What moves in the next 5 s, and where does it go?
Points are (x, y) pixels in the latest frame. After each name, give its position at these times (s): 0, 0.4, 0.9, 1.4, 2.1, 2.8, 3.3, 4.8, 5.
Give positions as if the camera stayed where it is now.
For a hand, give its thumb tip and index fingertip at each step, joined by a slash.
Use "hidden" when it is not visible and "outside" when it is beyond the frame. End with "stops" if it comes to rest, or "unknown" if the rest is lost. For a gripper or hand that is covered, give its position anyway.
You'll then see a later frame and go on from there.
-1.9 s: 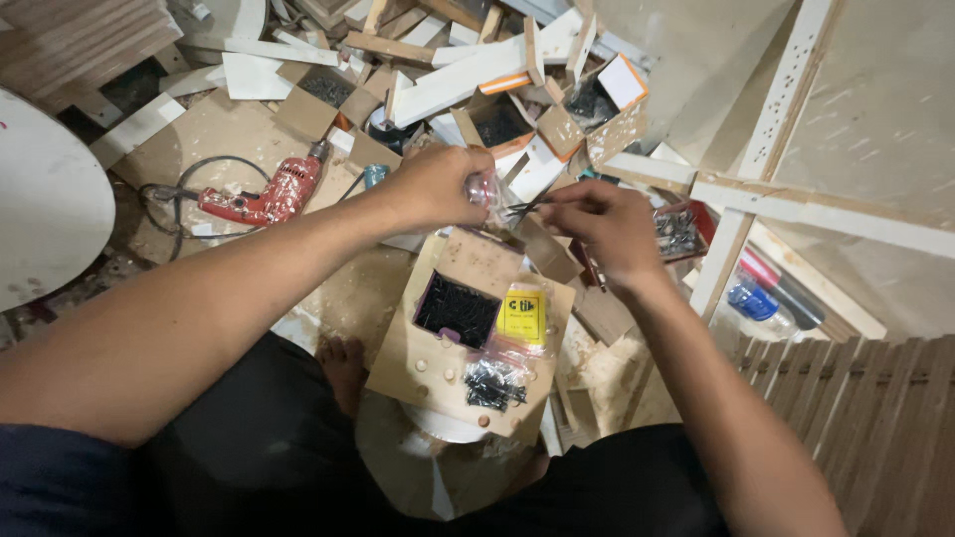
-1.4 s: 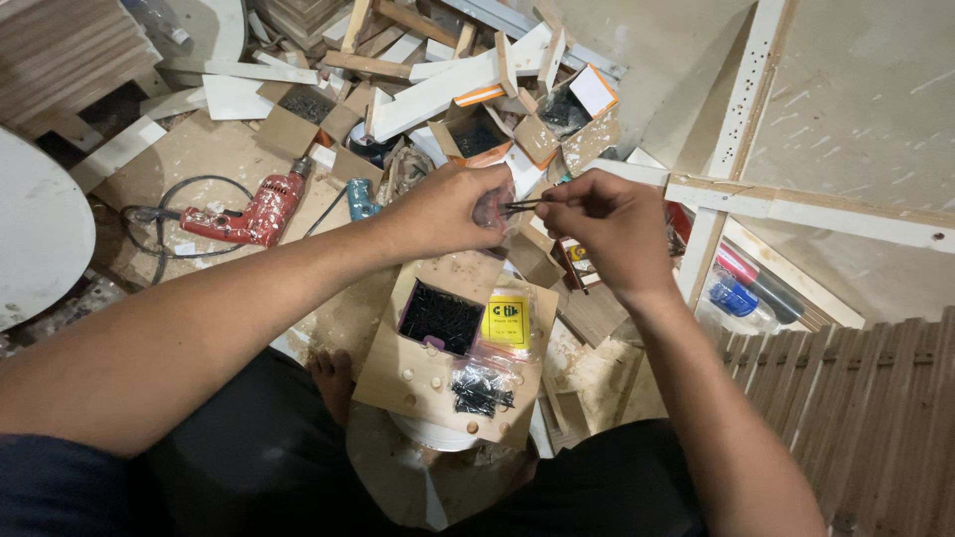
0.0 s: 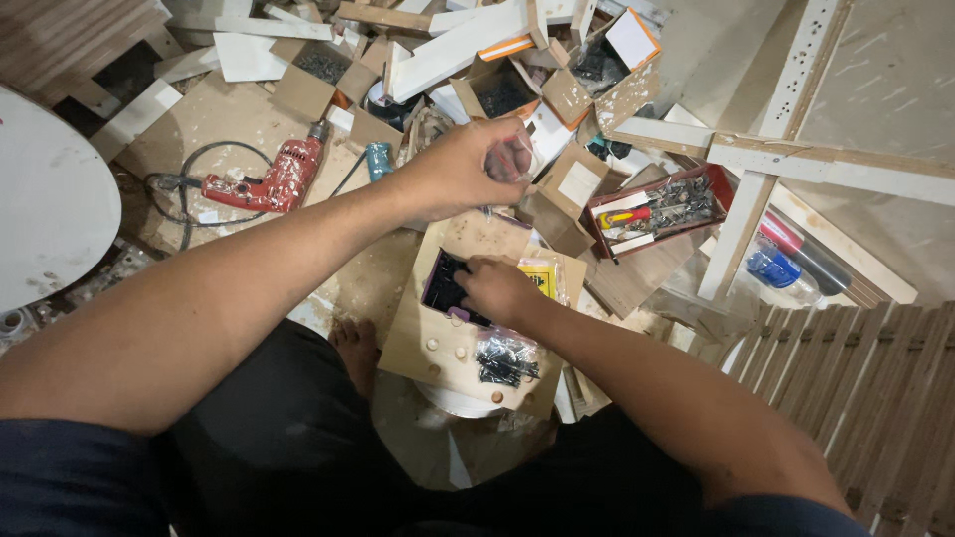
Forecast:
clear zip bag with red seal, holding screws: (507, 161) (505, 155) (505, 154) (499, 152) (499, 158) (502, 159) (527, 169) (502, 152) (497, 149)
pinch of black screws: hidden hidden hidden (485, 290) (485, 284) (496, 270) (559, 164) hidden hidden
left hand: (525, 192)/(528, 167) (527, 185)/(526, 162) (520, 186)/(520, 164) (515, 181)/(515, 157) (515, 184)/(518, 168) (520, 188)/(522, 166) (559, 208)/(542, 172) (530, 184)/(514, 158) (527, 181)/(510, 154)
right hand: (467, 303)/(463, 282) (475, 297)/(469, 293) (478, 298)/(469, 302) (480, 301)/(478, 290) (480, 294)/(478, 281) (494, 277)/(487, 265) (580, 155)/(590, 133) (486, 287)/(487, 293) (479, 289)/(490, 292)

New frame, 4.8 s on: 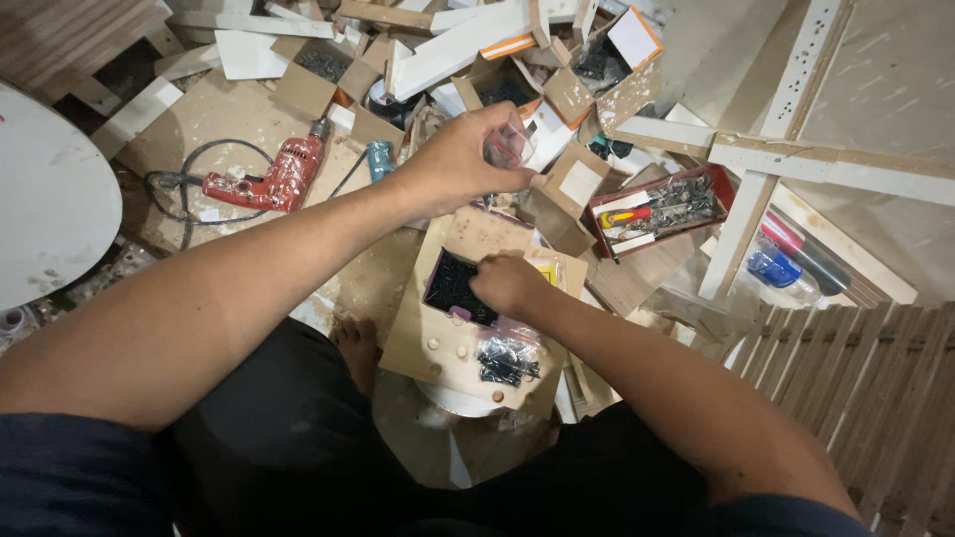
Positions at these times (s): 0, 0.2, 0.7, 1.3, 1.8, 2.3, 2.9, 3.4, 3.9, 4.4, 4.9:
clear zip bag with red seal, holding screws: (506, 148) (501, 145) (506, 142) (504, 146) (505, 143) (543, 173) (580, 148) (642, 103) (618, 131) (610, 149) (629, 136)
pinch of black screws: hidden (478, 269) (505, 230) (498, 259) (537, 226) (556, 170) hidden hidden hidden hidden hidden
left hand: (534, 180)/(518, 153) (532, 176)/(515, 150) (537, 177)/(517, 148) (533, 178)/(513, 154) (535, 176)/(515, 151) (569, 203)/(552, 161) (582, 197)/(579, 155) (603, 120)/(611, 101) (585, 111)/(616, 113) (597, 147)/(617, 130) (596, 153)/(623, 121)
right hand: (487, 284)/(489, 289) (481, 286)/(491, 288) (533, 231)/(541, 235) (511, 260)/(518, 256) (546, 224)/(539, 230) (567, 179)/(574, 175) (611, 150)/(599, 147) (727, 108)/(699, 116) (656, 137)/(660, 100) (634, 159)/(637, 138) (674, 156)/(680, 130)

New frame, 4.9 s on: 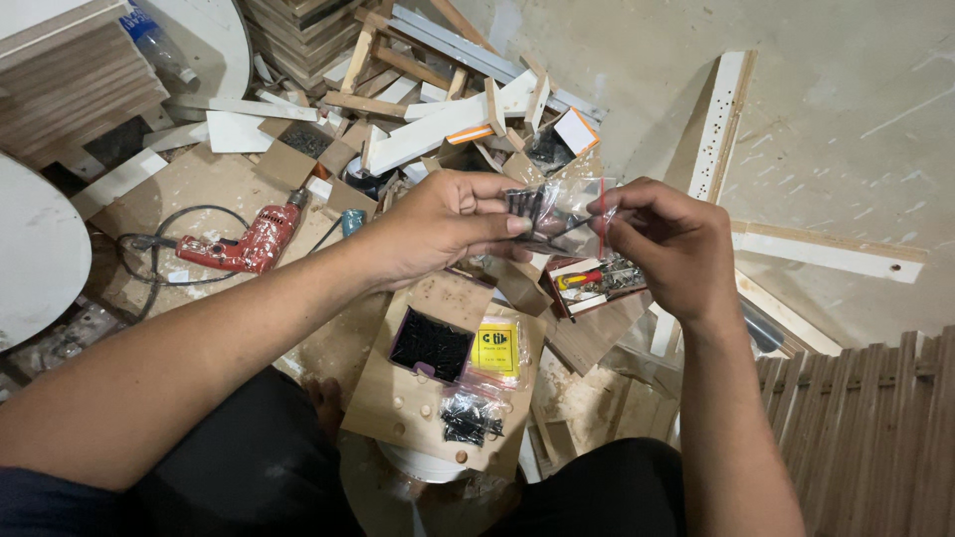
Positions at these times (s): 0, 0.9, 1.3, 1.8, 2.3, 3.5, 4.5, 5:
clear zip bag with red seal, holding screws: (557, 213) (556, 227) (554, 228) (555, 230) (514, 268) (497, 282) (504, 265) (495, 259)
left hand: (529, 226)/(551, 202) (521, 227)/(552, 209) (524, 230)/(555, 212) (519, 226)/(552, 214) (533, 331)/(556, 232) (498, 281)/(547, 258) (507, 234)/(554, 248) (510, 311)/(542, 286)
right hand: (595, 229)/(597, 209) (590, 225)/(586, 210) (593, 224)/(590, 210) (594, 220)/(591, 208) (531, 251)/(512, 242) (530, 265)/(526, 254) (530, 281)/(529, 262) (517, 269)/(505, 264)

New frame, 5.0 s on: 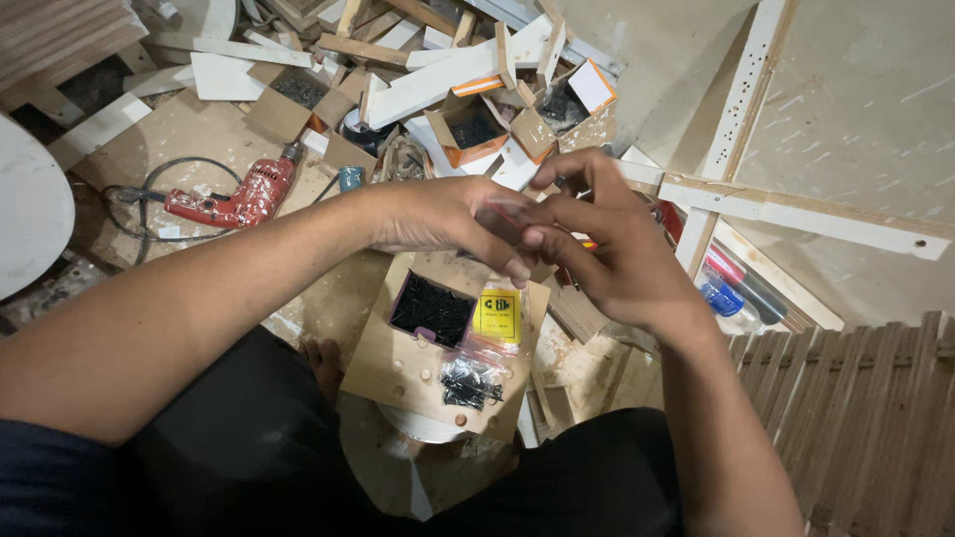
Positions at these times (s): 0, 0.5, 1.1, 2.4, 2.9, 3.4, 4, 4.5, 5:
clear zip bag with red seal, holding screws: (504, 222) (489, 218) (473, 199) (507, 215) (493, 229) (486, 238) (529, 202) (521, 188) (513, 200)
left hand: (519, 279)/(554, 252) (498, 270)/(526, 233) (489, 251)/(500, 211) (526, 257)/(547, 216) (506, 260)/(537, 228) (516, 264)/(545, 231) (536, 244)/(565, 232) (537, 149)/(552, 161) (530, 171)/(540, 185)
right hand: (529, 234)/(516, 228) (534, 175)/(523, 184) (453, 311)/(451, 305) (535, 205)/(535, 191) (497, 232)/(492, 223) (520, 234)/(513, 227) (570, 203)/(573, 191) (560, 193)/(580, 154) (544, 194)/(552, 177)

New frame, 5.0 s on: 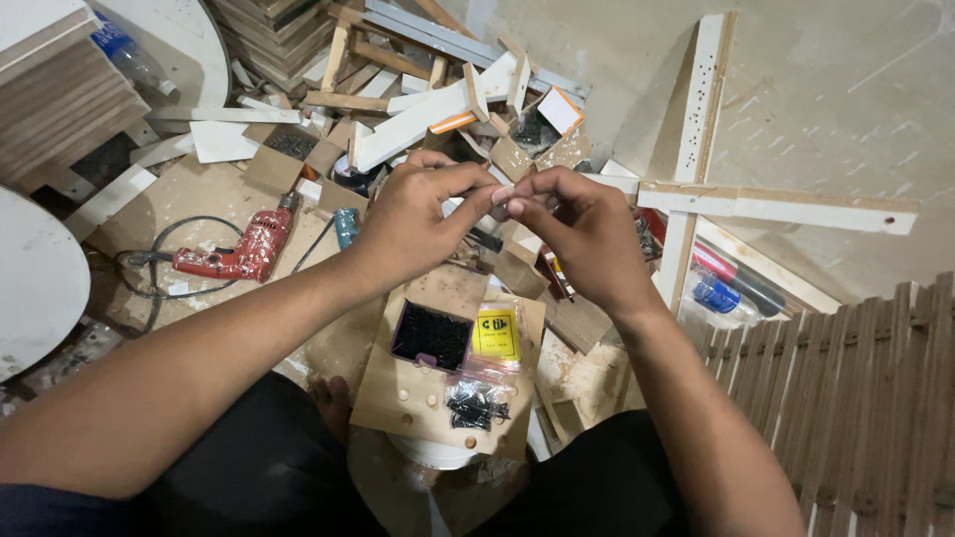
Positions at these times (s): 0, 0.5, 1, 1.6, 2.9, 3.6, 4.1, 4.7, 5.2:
clear zip bag with red seal, holding screws: (491, 221) (485, 228) (488, 229) (477, 229) (474, 397) stops
left hand: (491, 192)/(501, 203) (497, 206)/(496, 202) (496, 201)/(499, 198) (501, 198)/(499, 198) (466, 221)/(460, 226) (437, 245)/(440, 247) (440, 254)/(441, 256) (433, 265)/(434, 262) (439, 267)/(440, 265)
right hand: (507, 210)/(512, 195) (499, 223)/(504, 198) (511, 224)/(512, 213) (504, 210)/(502, 201) (505, 337)/(499, 340) (478, 368)/(486, 348) (512, 343)/(515, 335) (518, 332)/(515, 329) (523, 323)/(523, 330)

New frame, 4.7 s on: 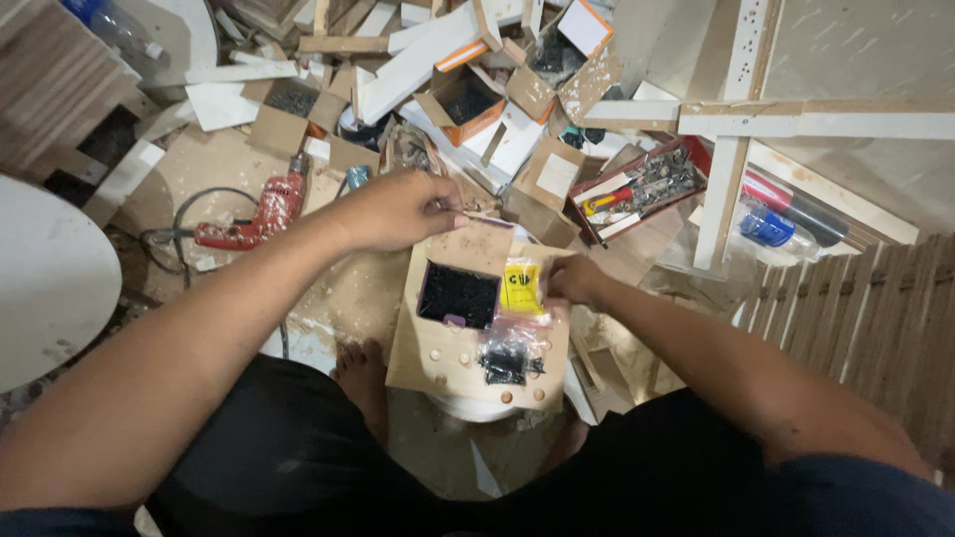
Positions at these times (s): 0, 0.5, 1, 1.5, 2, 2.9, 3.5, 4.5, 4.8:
empty clear zip bag: (546, 289) (547, 278) (569, 264) (538, 223) (529, 216) (526, 185) (528, 158) (489, 176) (487, 197)
left hand: (454, 223)/(456, 218) (461, 223)/(462, 221) (466, 221)/(465, 219) (530, 203)/(531, 199) (521, 200)/(528, 196) (526, 176)/(527, 173) (502, 153)/(501, 149) (487, 164)/(500, 153) (476, 188)/(507, 189)
right hand: (550, 282)/(547, 279) (555, 271)/(555, 278) (581, 261)/(582, 261) (558, 225)/(550, 235) (535, 201)/(531, 196) (537, 156)/(539, 163) (545, 164)/(550, 172) (510, 197)/(507, 178) (499, 234)/(493, 209)

